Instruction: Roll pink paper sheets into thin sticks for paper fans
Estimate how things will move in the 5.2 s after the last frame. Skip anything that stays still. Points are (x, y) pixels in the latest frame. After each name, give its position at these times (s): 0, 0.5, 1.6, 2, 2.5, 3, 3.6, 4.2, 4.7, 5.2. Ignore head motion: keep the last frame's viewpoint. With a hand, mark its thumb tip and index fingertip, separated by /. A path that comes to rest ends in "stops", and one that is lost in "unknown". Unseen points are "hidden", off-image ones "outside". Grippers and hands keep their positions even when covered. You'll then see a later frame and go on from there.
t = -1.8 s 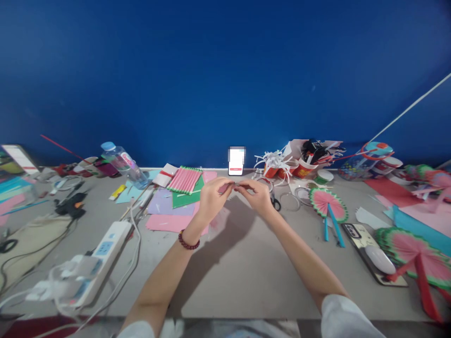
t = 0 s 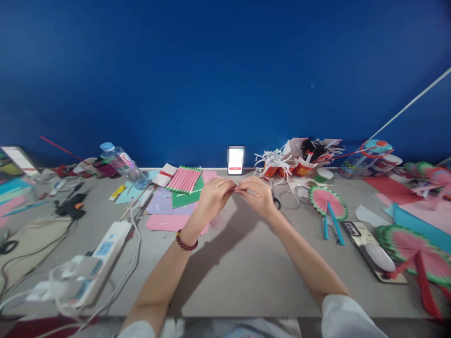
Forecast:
pink pleated paper with green edges: (236, 189) (234, 187) (237, 179) (236, 181) (234, 181) (234, 183) (235, 180) (235, 183) stops

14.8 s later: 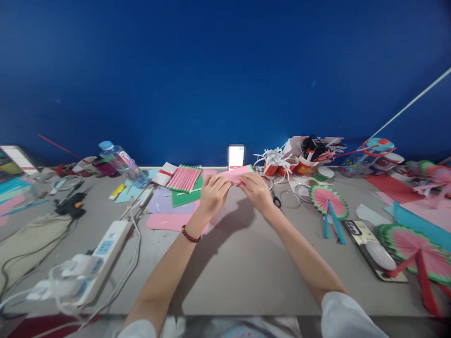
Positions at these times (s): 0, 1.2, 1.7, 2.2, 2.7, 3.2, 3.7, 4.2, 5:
pink pleated paper with green edges: (233, 176) (231, 176) (232, 177) (232, 178) (232, 177) (235, 183) (236, 181) (237, 181) (237, 185)
left hand: (231, 185)/(231, 187) (231, 185)/(232, 187) (231, 184)/(230, 188) (233, 186)/(233, 188) (230, 185)/(231, 187) (233, 187)/(234, 186) (235, 184)/(236, 181) (232, 183)/(236, 181) (236, 186)/(239, 181)

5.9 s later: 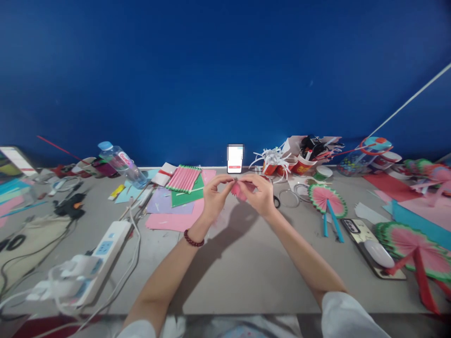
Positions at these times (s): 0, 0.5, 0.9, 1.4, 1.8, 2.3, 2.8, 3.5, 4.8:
left hand: (234, 183)/(233, 181) (235, 186)/(235, 184) (234, 184)/(234, 180) (234, 184)/(236, 181) (237, 186)/(241, 184) (237, 187)/(244, 184) (236, 186)/(245, 184) (238, 186)/(239, 183) (235, 184)/(232, 180)

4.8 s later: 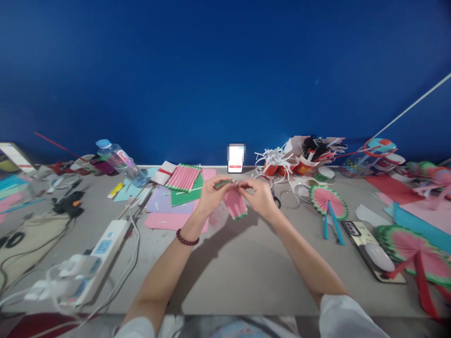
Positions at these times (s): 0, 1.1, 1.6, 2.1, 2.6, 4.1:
pink pleated paper with green edges: (232, 196) (227, 193) (220, 190) (217, 187) (224, 191) (231, 192)
left hand: (235, 185)/(232, 182) (230, 181)/(226, 179) (218, 174)/(217, 176) (213, 171)/(212, 174) (224, 176)/(222, 176) (233, 183)/(230, 183)
right hand: (239, 189)/(236, 189) (234, 192)/(232, 193) (234, 198)/(230, 196) (234, 195)/(231, 194) (231, 196)/(228, 194) (234, 191)/(231, 191)

